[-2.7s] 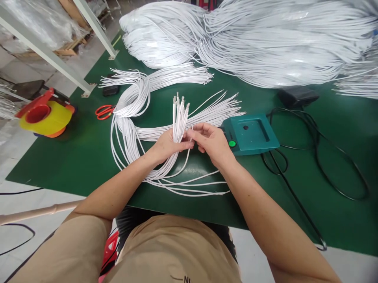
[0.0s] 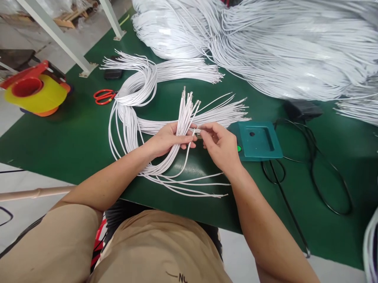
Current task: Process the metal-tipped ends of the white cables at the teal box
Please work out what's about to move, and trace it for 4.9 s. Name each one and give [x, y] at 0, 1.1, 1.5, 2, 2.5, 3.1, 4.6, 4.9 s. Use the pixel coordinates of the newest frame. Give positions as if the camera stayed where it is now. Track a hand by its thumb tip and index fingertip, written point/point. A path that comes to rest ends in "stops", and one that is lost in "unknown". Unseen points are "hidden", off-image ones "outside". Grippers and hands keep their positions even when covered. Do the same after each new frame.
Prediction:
left hand: [196, 138]/[197, 128] [197, 141]/[197, 131] [196, 141]/[196, 134] [194, 138]/[193, 130] [194, 142]/[194, 132] [200, 144]/[191, 139] [199, 141]/[200, 123] [197, 140]/[200, 128]
right hand: [202, 131]/[199, 130] [221, 136]/[214, 138] [223, 129]/[224, 123] [183, 157]/[183, 158] [194, 138]/[196, 149] [198, 127]/[199, 131] [200, 128]/[199, 136] [200, 131]/[197, 138]

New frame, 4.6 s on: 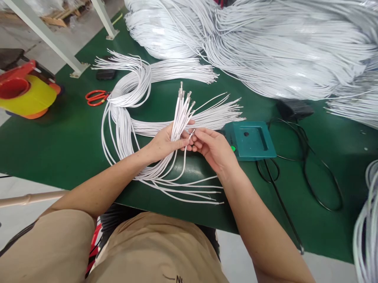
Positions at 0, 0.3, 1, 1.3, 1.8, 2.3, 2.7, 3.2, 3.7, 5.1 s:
left hand: [193, 141]/[194, 124] [192, 141]/[195, 128] [192, 141]/[192, 130] [194, 143]/[192, 132] [189, 140]/[188, 129] [189, 142]/[190, 129] [191, 147]/[190, 140] [192, 142]/[183, 139] [193, 145]/[188, 140] [192, 141]/[192, 129]
right hand: [194, 129]/[193, 136] [194, 132]/[191, 138] [214, 136]/[209, 139] [214, 134]/[211, 134] [201, 136]/[199, 132] unknown

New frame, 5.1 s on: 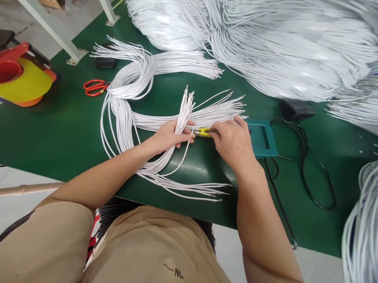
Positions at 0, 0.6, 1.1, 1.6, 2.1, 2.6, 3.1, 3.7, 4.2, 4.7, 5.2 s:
left hand: [195, 137]/[195, 125] [195, 139]/[195, 129] [192, 136]/[191, 128] [194, 141]/[192, 133] [198, 138]/[188, 134] [198, 137]/[187, 132] [198, 141]/[189, 136] [196, 136]/[198, 125] [196, 137]/[195, 125] [196, 140]/[195, 129] [194, 138]/[192, 126]
right hand: [214, 131]/[212, 133] [219, 128]/[217, 124] [188, 144]/[186, 143] [197, 129]/[197, 134] [196, 125]/[198, 130] [197, 125]/[198, 132] [200, 121]/[204, 138] [200, 127]/[197, 133] [215, 133]/[212, 134] [215, 131]/[209, 130] [222, 125]/[224, 113]

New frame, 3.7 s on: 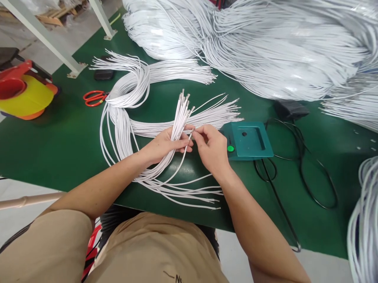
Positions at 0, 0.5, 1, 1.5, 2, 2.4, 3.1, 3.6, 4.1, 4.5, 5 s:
left hand: [192, 141]/[194, 130] [191, 141]/[191, 129] [193, 144]/[191, 133] [191, 142]/[188, 131] [187, 143]/[188, 133] [190, 146]/[187, 140] [190, 139]/[183, 136] [190, 136]/[179, 135] [192, 143]/[181, 140] [192, 140]/[185, 133] [192, 141]/[192, 132]
right hand: [195, 132]/[193, 137] [210, 137]/[208, 137] [210, 135]/[205, 134] [216, 129]/[217, 117] [178, 163]/[183, 172] [187, 134]/[190, 137] [191, 131]/[192, 136] [190, 132]/[191, 134] [193, 126]/[195, 140] [192, 129]/[196, 141] [189, 132]/[188, 136]

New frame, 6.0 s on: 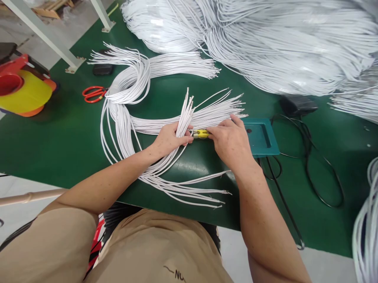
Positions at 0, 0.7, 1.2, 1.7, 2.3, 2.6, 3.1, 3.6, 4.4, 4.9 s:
left hand: [193, 139]/[193, 129] [190, 137]/[189, 128] [190, 132]/[190, 128] [197, 143]/[189, 136] [198, 138]/[186, 131] [197, 142]/[188, 136] [196, 138]/[192, 126] [195, 138]/[195, 127] [195, 138]/[193, 129] [194, 140]/[193, 131]
right hand: [213, 132]/[209, 135] [223, 124]/[222, 113] [177, 164]/[179, 170] [194, 127]/[200, 133] [198, 124]/[202, 136] [197, 123]/[198, 137] [197, 126]/[196, 133] [198, 130]/[195, 136] [216, 134]/[209, 135] [225, 124]/[228, 115]

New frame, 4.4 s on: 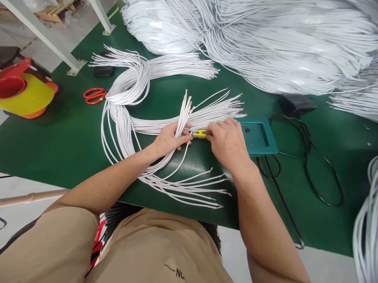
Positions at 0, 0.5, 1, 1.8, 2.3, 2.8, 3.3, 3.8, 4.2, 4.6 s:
left hand: [194, 138]/[192, 129] [193, 139]/[192, 131] [189, 136]/[187, 129] [187, 144]/[178, 137] [195, 141]/[184, 136] [194, 141]/[185, 137] [192, 139]/[193, 122] [193, 140]/[195, 120] [192, 138]/[196, 121] [192, 137]/[194, 125]
right hand: [215, 133]/[208, 135] [223, 124]/[227, 115] [177, 158]/[178, 158] [189, 130]/[191, 134] [196, 123]/[196, 134] [201, 118]/[195, 134] [196, 127]/[193, 130] [197, 121]/[196, 134] [198, 123]/[194, 131] [196, 129]/[192, 134]

